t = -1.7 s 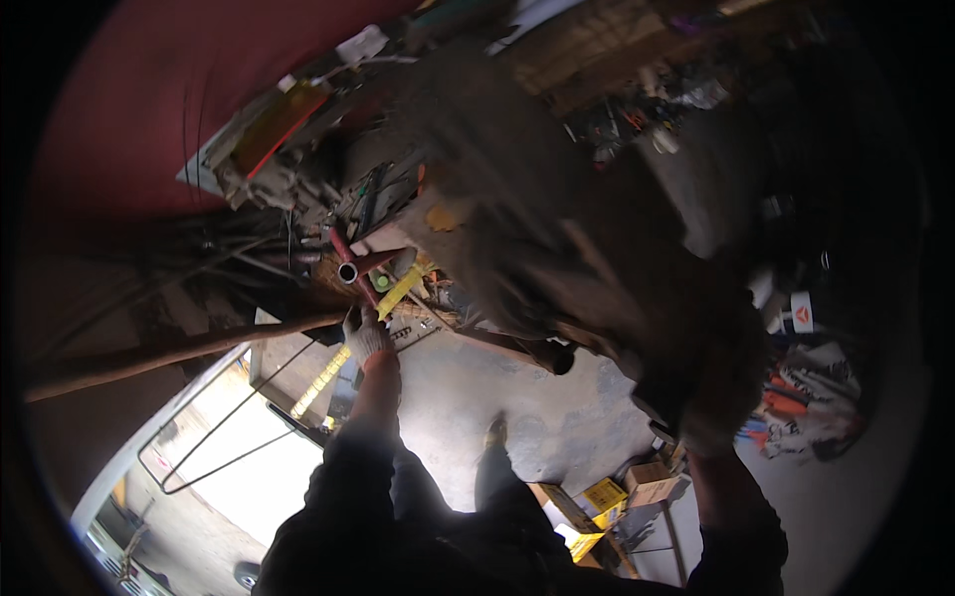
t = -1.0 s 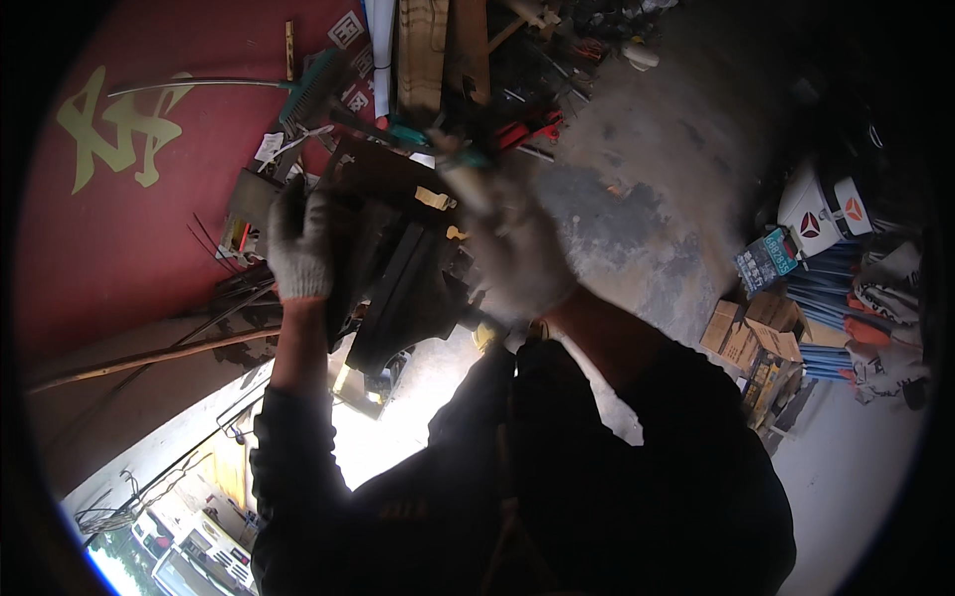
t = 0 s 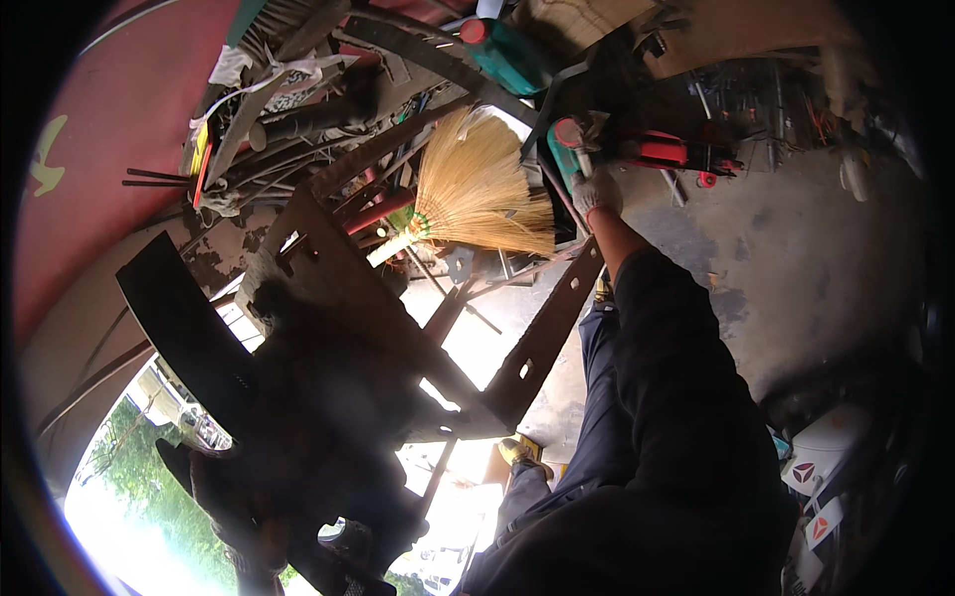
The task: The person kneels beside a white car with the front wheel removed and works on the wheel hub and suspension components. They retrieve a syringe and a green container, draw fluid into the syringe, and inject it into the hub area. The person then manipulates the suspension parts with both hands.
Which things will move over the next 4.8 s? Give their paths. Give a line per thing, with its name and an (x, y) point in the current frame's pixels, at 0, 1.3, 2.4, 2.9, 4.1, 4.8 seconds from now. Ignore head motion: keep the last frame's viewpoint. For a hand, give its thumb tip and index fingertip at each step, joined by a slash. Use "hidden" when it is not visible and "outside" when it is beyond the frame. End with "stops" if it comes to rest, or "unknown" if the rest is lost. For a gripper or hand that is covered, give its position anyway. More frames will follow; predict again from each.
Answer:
plastic syringe with needle: (583, 161) (519, 64) (844, 349) outside (270, 507) (201, 427)
green plastic oil jug: (510, 58) (502, 53) (721, 391) outside (274, 516) (205, 437)
red screw cap: (473, 31) (475, 33) (697, 390) hidden (280, 521) (209, 439)
left hand: (270, 488)/(191, 442) (290, 479)/(229, 416) (285, 464)/(195, 406) outside (285, 509)/(288, 506) (212, 435)/(212, 431)
right hand: (573, 175)/(591, 172) (511, 78)/(521, 68) (793, 377)/(808, 290) outside (276, 515)/(272, 503) (206, 434)/(203, 425)

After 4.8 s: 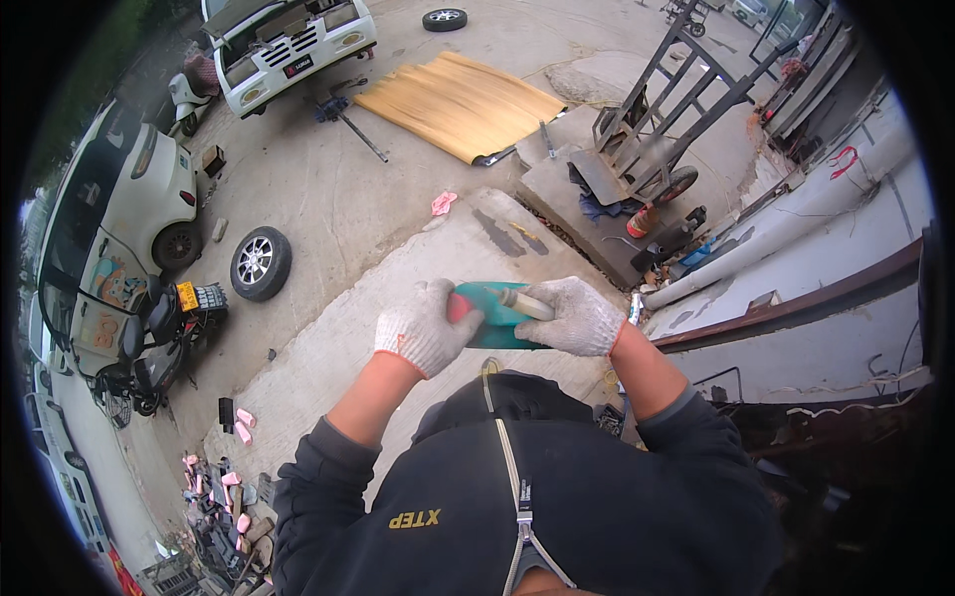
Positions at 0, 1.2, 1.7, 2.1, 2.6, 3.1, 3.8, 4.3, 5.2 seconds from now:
plastic syringe with needle: (527, 305) (591, 38) (614, 8) outside outside outside outside outside (403, 16)
green plastic oil jug: (497, 316) (574, 34) (598, 7) (601, 1) outside outside outside outside (397, 10)
red screw cap: (458, 308) (502, 20) outside outside outside outside outside outside (396, 29)
left hand: (471, 319)/(446, 296) (498, 12)/(506, 18) outside outside outside outside outside outside (400, 27)/(393, 31)
right hand: (525, 333)/(516, 303) (582, 40)/(584, 36) (605, 12)/(607, 6) (610, 3)/outside outside outside outside outside (403, 13)/(399, 16)

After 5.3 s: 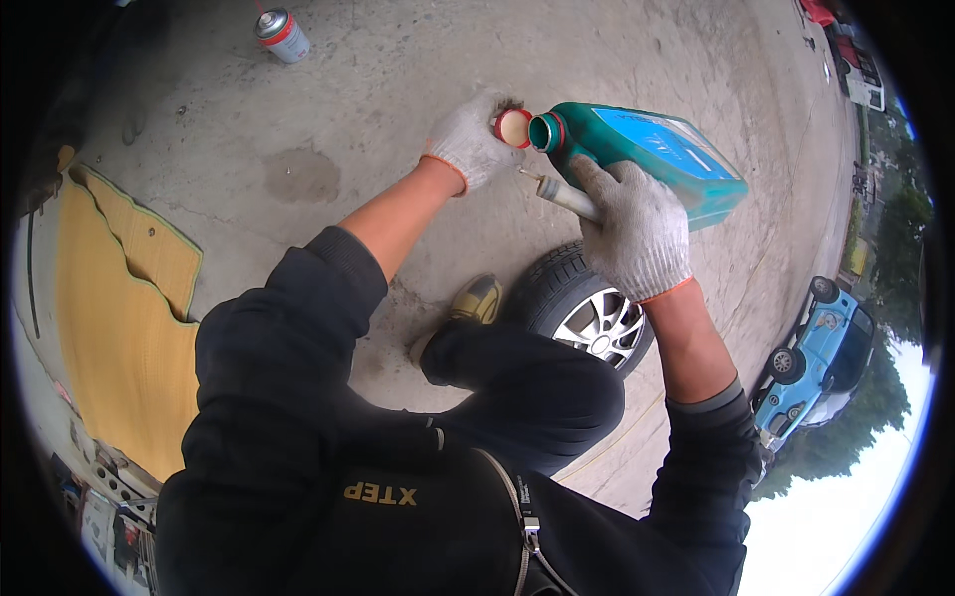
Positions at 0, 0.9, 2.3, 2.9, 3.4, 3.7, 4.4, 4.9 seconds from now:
plastic syringe with needle: (567, 197) (549, 193) (602, 151) (615, 155) (652, 166) (664, 171) (699, 206) (524, 113)
green plastic oil jug: (651, 161) (641, 168) (538, 139) (541, 139) (572, 134) (592, 136) stops
red screw cap: (513, 128) (518, 134) (527, 70) (537, 68) (507, 63) (437, 93) (398, 125) hidden
left hand: (522, 152)/(512, 108) (526, 154)/(521, 113) (518, 95)/(521, 40) (525, 95)/(534, 40) (500, 91)/(504, 39) (438, 115)/(433, 71) (390, 145)/(385, 98) (457, 69)/(484, 79)
right hand: (598, 209)/(578, 168) (573, 203)/(562, 165) (565, 157)/(571, 131) (578, 159)/(584, 133) (618, 159)/(622, 139) (634, 160)/(641, 144) (678, 182)/(686, 178) (495, 130)/(489, 133)

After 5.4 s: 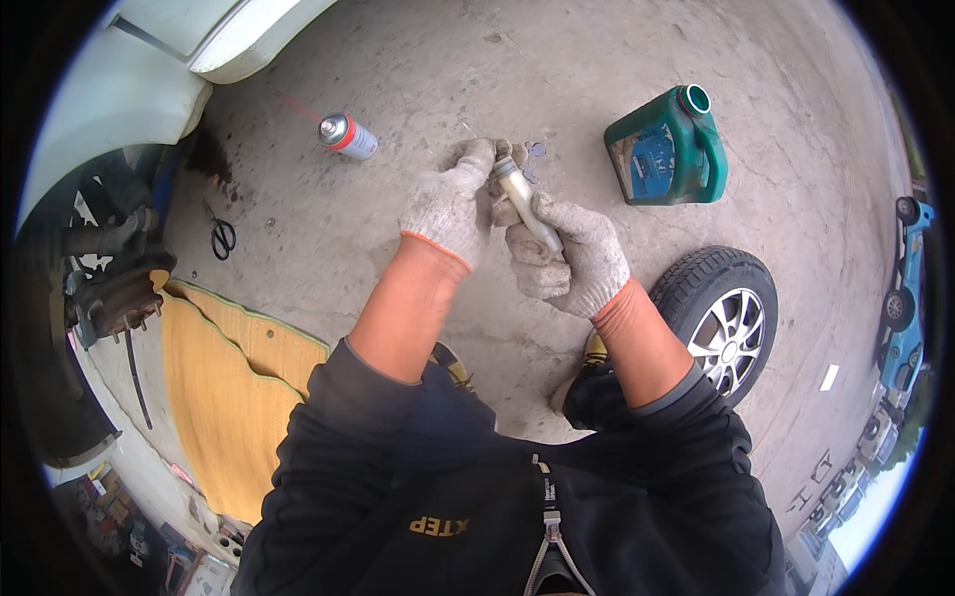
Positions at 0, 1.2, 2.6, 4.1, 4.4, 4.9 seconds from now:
left hand: (477, 140)/(494, 145) (519, 186)/(527, 190) (521, 176)/(530, 182) (527, 168)/(537, 173) stops
right hand: (537, 192)/(498, 216) (521, 215)/(532, 210) (525, 201)/(531, 194) (535, 201)/(537, 194) (532, 195)/(535, 191) (526, 186)/(526, 185)

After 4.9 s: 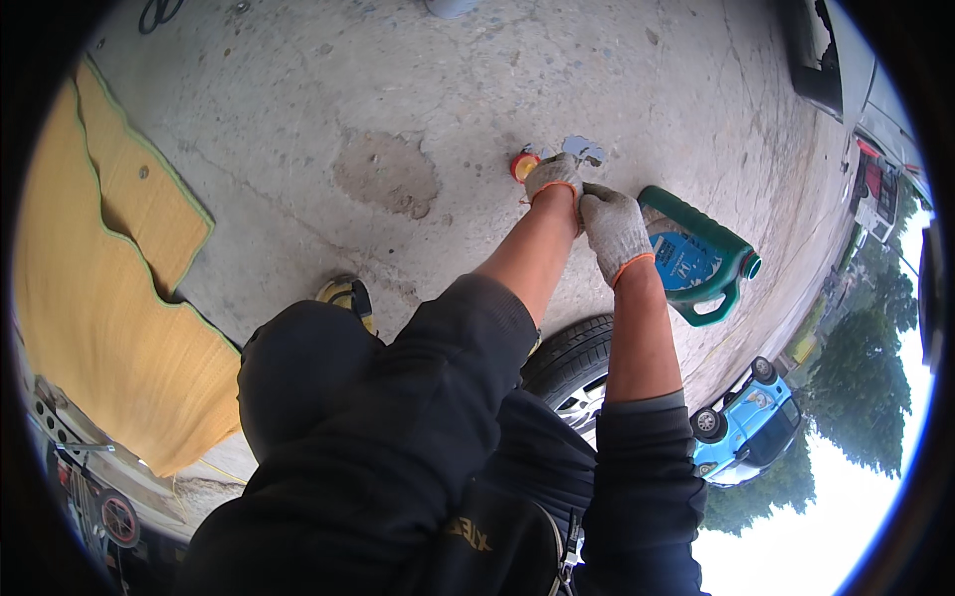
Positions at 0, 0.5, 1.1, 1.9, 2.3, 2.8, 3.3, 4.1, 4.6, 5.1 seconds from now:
plastic syringe with needle: hidden hidden hidden hidden (535, 168) (534, 172) (537, 175) (534, 171) (556, 166) (585, 209)
left hand: (568, 157)/(565, 166) (564, 160)/(561, 168) (578, 164)/(581, 167) (574, 161)/(576, 161) (572, 161)/(572, 168) (576, 163)/(576, 170) (576, 168)/(577, 173) (570, 161)/(578, 168) (583, 156)/(589, 165) (593, 181)/(605, 186)
right hand: (584, 197)/(572, 186) (584, 197)/(568, 200) (595, 203)/(575, 196) (586, 197)/(573, 192) (581, 197)/(569, 200) (584, 205)/(568, 200) (587, 209)/(577, 208) (586, 205)/(577, 202) (590, 224)/(578, 205) (566, 261)/(564, 244)

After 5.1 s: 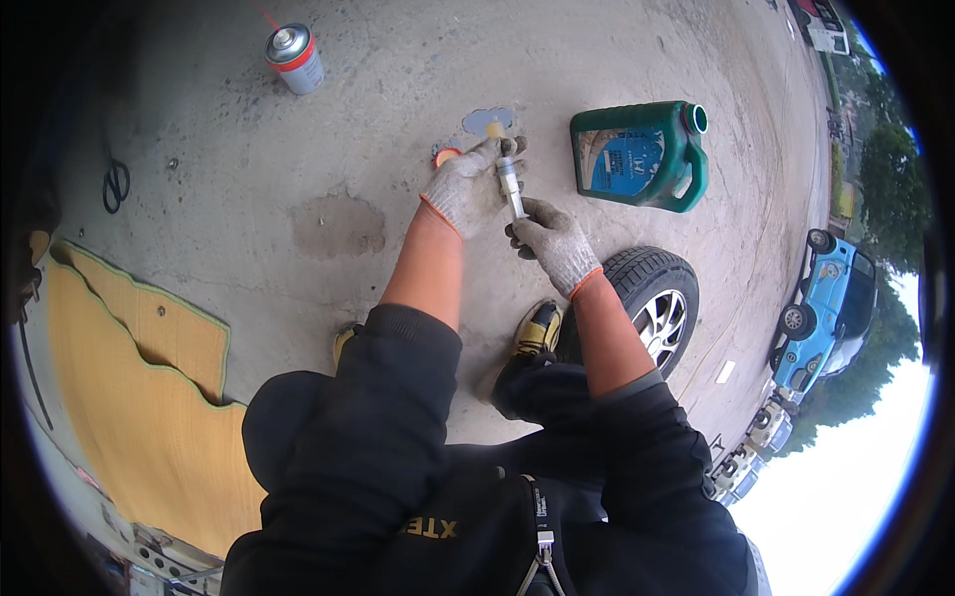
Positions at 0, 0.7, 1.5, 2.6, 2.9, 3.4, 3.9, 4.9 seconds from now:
plastic syringe with needle: (506, 167) (655, 91) (597, 145) (524, 124) (406, 161) (305, 168) (49, 191) hidden
left hand: (490, 139)/(508, 137) (569, 36)/(594, 59) (520, 0)/(555, 11) (474, 42)/(469, 48) (345, 114)/(344, 119) (238, 120)/(252, 120) unknown
right hand: (517, 221)/(515, 209) (642, 144)/(617, 120) (604, 199)/(594, 170) (558, 166)/(533, 184) (460, 199)/(448, 192) (359, 224)/(347, 181) (122, 328)/(46, 251) unknown

